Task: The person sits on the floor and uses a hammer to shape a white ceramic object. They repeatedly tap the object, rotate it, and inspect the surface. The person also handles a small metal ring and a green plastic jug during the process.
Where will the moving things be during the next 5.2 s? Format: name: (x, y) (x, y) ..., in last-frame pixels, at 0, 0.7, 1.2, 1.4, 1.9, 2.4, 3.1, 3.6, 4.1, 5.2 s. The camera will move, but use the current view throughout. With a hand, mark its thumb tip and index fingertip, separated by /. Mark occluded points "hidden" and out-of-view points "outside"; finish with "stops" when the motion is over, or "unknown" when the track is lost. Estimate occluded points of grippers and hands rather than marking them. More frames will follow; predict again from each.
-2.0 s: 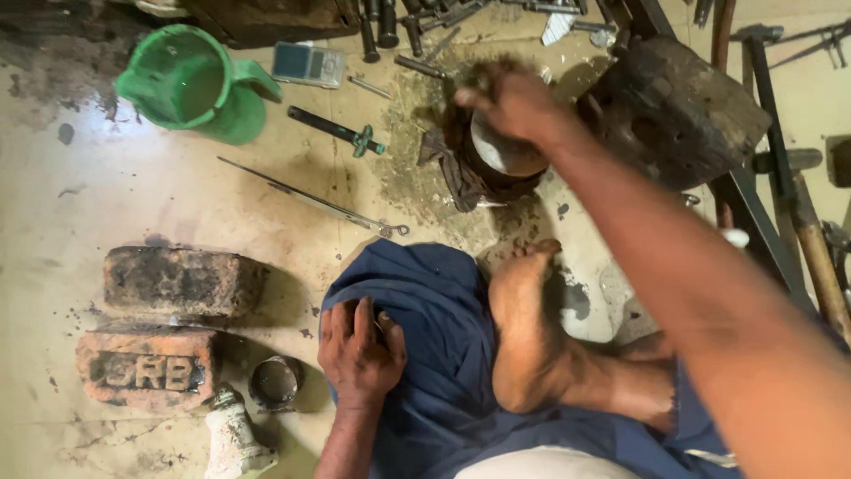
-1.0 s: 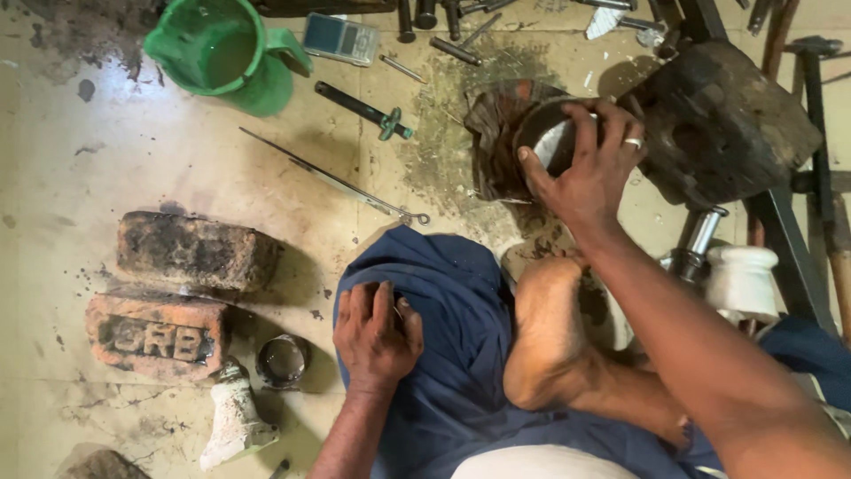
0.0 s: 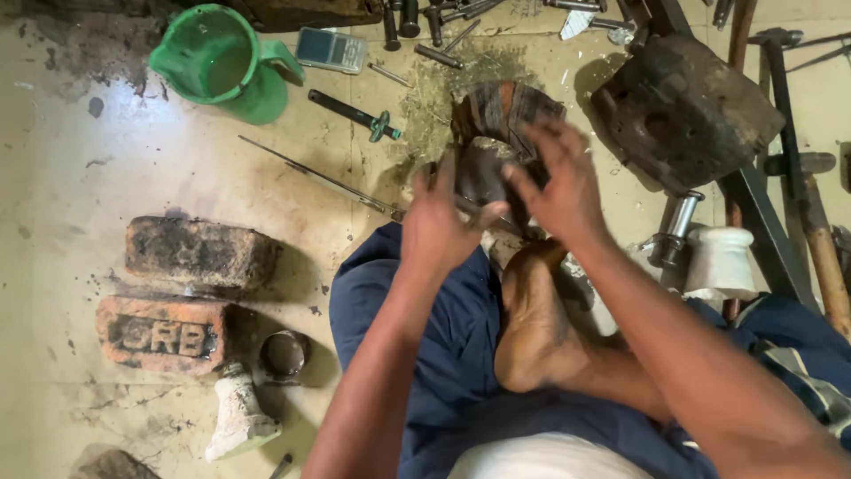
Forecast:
round metal anvil block with hole: (487, 180) (504, 172) (467, 175) (448, 156) (444, 150) (426, 152) (422, 184) (503, 150) (526, 173) (517, 260)
dirty brown rag: (505, 117) (514, 118) (586, 224) stops
left hand: (502, 219)/(446, 155) (530, 215)/(460, 150) (461, 182)/(424, 140) (426, 154)/(403, 148) (443, 151)/(401, 161) (416, 165)/(380, 170) (448, 190)/(394, 172) (538, 235)/(503, 160) (431, 229)/(428, 198) (440, 230)/(441, 218)
right hand: (503, 182)/(519, 143) (550, 109)/(563, 95) (533, 174)/(528, 134) (484, 174)/(494, 132) (464, 150)/(463, 119) (426, 167)/(411, 119) (452, 185)/(396, 163) (538, 196)/(513, 152) (491, 137)/(503, 108) (635, 311)/(645, 293)

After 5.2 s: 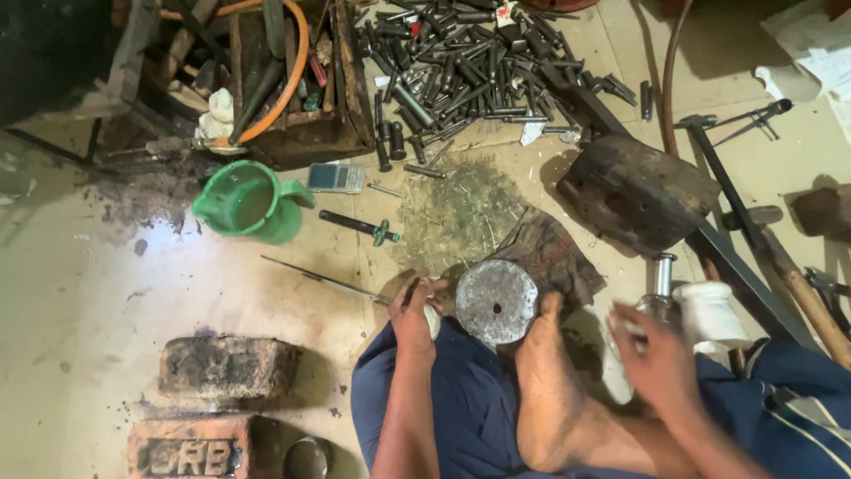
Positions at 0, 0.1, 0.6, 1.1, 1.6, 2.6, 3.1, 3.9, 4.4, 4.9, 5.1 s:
small silvery-white bowl: (429, 321) (436, 324) (393, 326) hidden hidden hidden (457, 474) stops
long iron stake with rounded head: hidden hidden outside outside outside (725, 364) (477, 237) (346, 204) (376, 232) (416, 247) (439, 248)
thin metal pin: hidden hidden outside outside outside outside hidden hidden (479, 276) hidden hidden
left hand: (426, 282)/(426, 273) (425, 288)/(430, 279) (387, 290)/(396, 279) (527, 314)/(512, 296) (601, 326)/(578, 293) outside (635, 299)/(605, 270) (427, 256)/(431, 250) (432, 266)/(434, 263) (457, 275)/(464, 253) (472, 274)/(458, 238)
right hand: (606, 324)/(612, 308) (619, 383)/(623, 364) (730, 467)/(726, 445) (821, 454)/(825, 440) outside outside (819, 373)/(814, 361) (726, 322)/(742, 296) (498, 272)/(489, 248) (486, 289)/(460, 266) (492, 290)/(465, 263)

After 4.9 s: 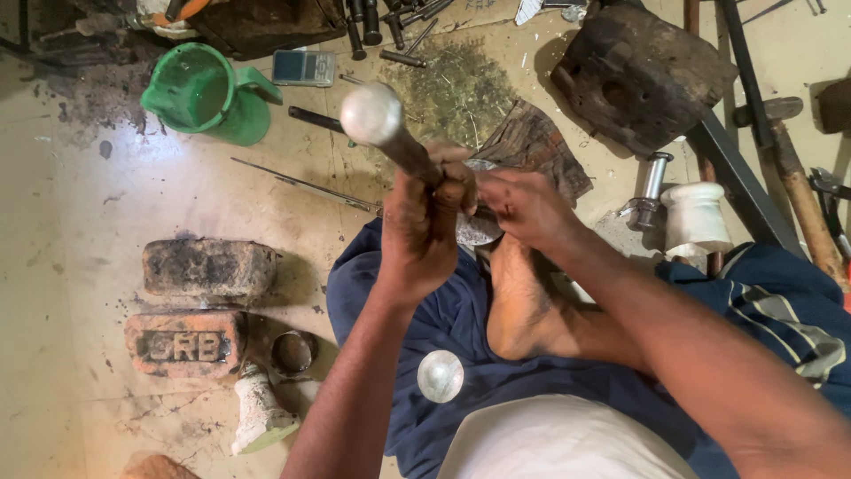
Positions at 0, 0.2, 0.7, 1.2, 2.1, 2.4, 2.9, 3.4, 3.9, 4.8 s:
small silvery-white bowl: (440, 375) (440, 375) (440, 375) (440, 375) (440, 375) (440, 375) (440, 375) (440, 375) (440, 375) (469, 369)
long iron stake with rounded head: (415, 160) (444, 160) (353, 144) (362, 176) (478, 134) (492, 133) (514, 129) (508, 142) (498, 125) (517, 153)
small hammer with dark handle: outside outside outside (772, 62) (624, 274) (546, 283) (595, 203) (554, 252) (632, 210) (617, 351)
left hand: (454, 182)/(462, 155) (471, 183)/(456, 138) (460, 186)/(459, 159) (480, 204)/(461, 168) (490, 220)/(452, 173) (489, 225)/(451, 172) (492, 228)/(452, 177) (492, 218)/(453, 166) (487, 228)/(467, 191) (483, 422)/(466, 363)
right hand: (487, 206)/(460, 178) (494, 208)/(467, 177) (500, 223)/(498, 153) (760, 125)/(811, 98) (608, 300)/(604, 255) (573, 302)/(566, 243) (631, 265)/(614, 215) (608, 280)/(602, 244) (636, 273)/(633, 247) (615, 375)/(607, 358)

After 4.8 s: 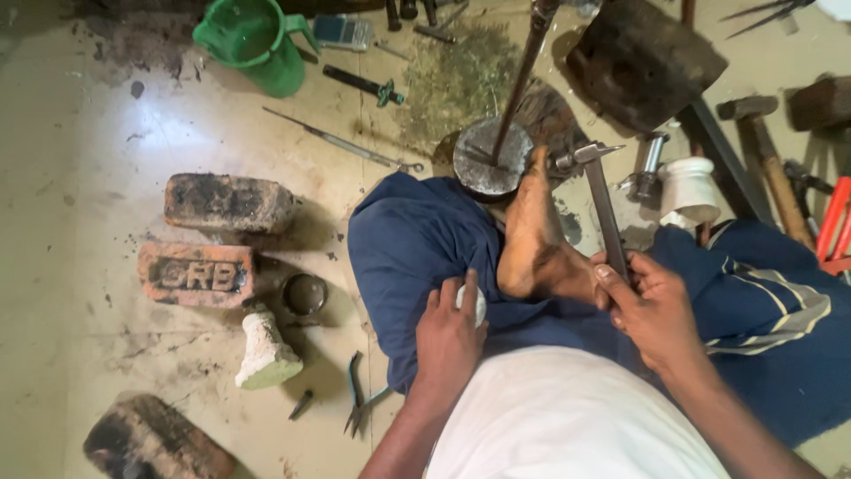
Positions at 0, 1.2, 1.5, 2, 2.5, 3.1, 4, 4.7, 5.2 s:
small silvery-white bowl: (471, 305) (565, 333) (550, 308) (470, 196) (539, 161) (535, 156) (540, 155) (533, 158) (544, 147)
small hammer with dark handle: (604, 213) (695, 241) (661, 230) (754, 208) (848, 160) outside (691, 142) (706, 145) (772, 137)
left hand: (487, 326)/(474, 270) outside/(592, 352) outside/(576, 318) (525, 299)/(469, 130) (599, 262)/(587, 102) (581, 244)/(569, 109) (584, 225)/(555, 121) (552, 253)/(562, 120) (556, 271)/(560, 123)
right hand: (601, 273)/(594, 264) (574, 356)/(614, 340) (560, 330)/(576, 299) (707, 293)/(704, 254) outside outside (825, 258)/(800, 169) (829, 266)/(819, 157) outside

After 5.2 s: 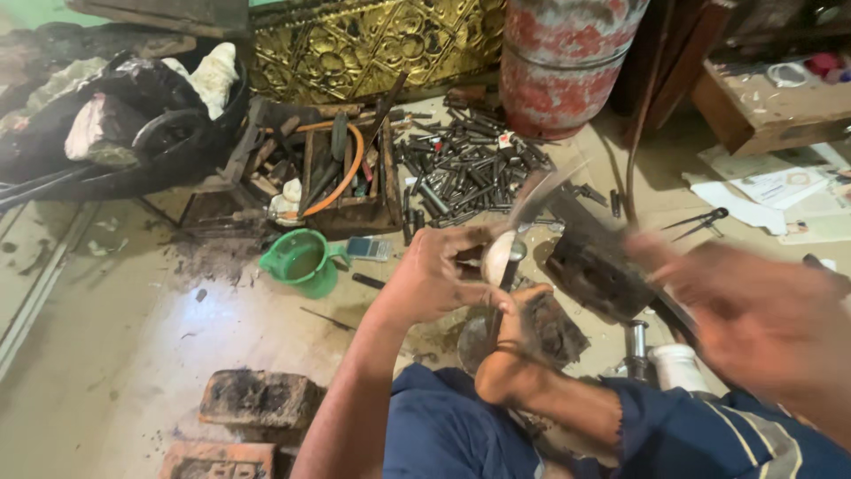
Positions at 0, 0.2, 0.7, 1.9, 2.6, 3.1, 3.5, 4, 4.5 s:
small hammer with dark handle: (592, 233) (652, 178) (641, 196) (599, 230) (579, 243) (596, 237) (598, 230) (593, 237) (596, 239)
left hand: (506, 317)/(497, 238) (515, 307)/(503, 235) (511, 301)/(489, 238) (503, 314)/(513, 223) (498, 308)/(502, 228) (503, 302)/(511, 229) (501, 298)/(509, 232) (505, 297)/(503, 241) (504, 284)/(483, 237)
right hand: (676, 281)/(640, 233) (679, 259)/(656, 217) (696, 261)/(671, 212) (678, 283)/(645, 228) (661, 311)/(624, 249) (687, 271)/(655, 215) (682, 281)/(647, 231) (678, 290)/(644, 243) (687, 290)/(650, 237)

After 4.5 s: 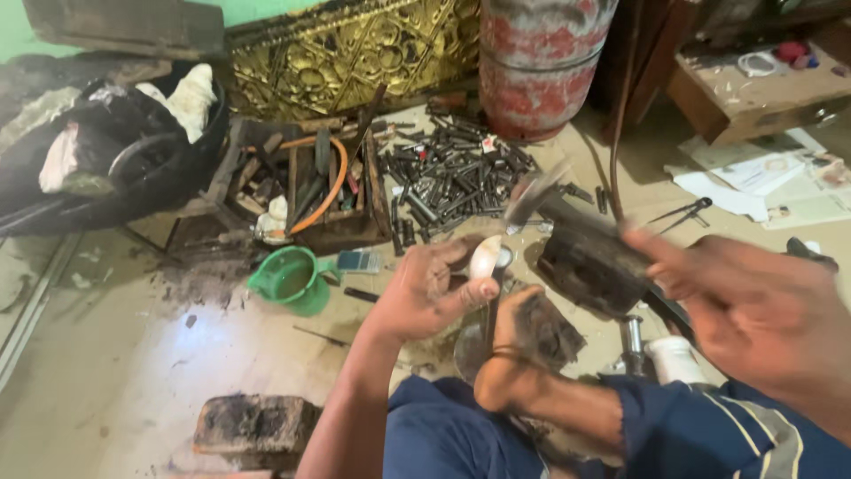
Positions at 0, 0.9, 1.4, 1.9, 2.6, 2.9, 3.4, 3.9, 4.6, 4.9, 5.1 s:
small hammer with dark handle: (585, 228) (646, 180) (642, 170) (632, 185) (584, 226) (587, 215) (588, 232) (588, 226) (587, 226) (574, 236) (592, 218)
left hand: (494, 278)/(472, 231) (502, 302)/(500, 219) (504, 280)/(501, 220) (510, 274)/(498, 228) (494, 295)/(502, 217) (497, 295)/(499, 222) (504, 286)/(494, 242) (505, 276)/(497, 245) (502, 305)/(509, 223) (504, 300)/(490, 250) (500, 299)/(491, 242)
right hand: (679, 275)/(639, 224) (681, 264)/(657, 215) (705, 262)/(681, 211) (690, 252)/(667, 195) (673, 277)/(636, 226) (681, 271)/(642, 220) (675, 281)/(645, 228) (681, 274)/(644, 224) (684, 287)/(634, 239) (665, 292)/(644, 245) (675, 282)/(648, 238)

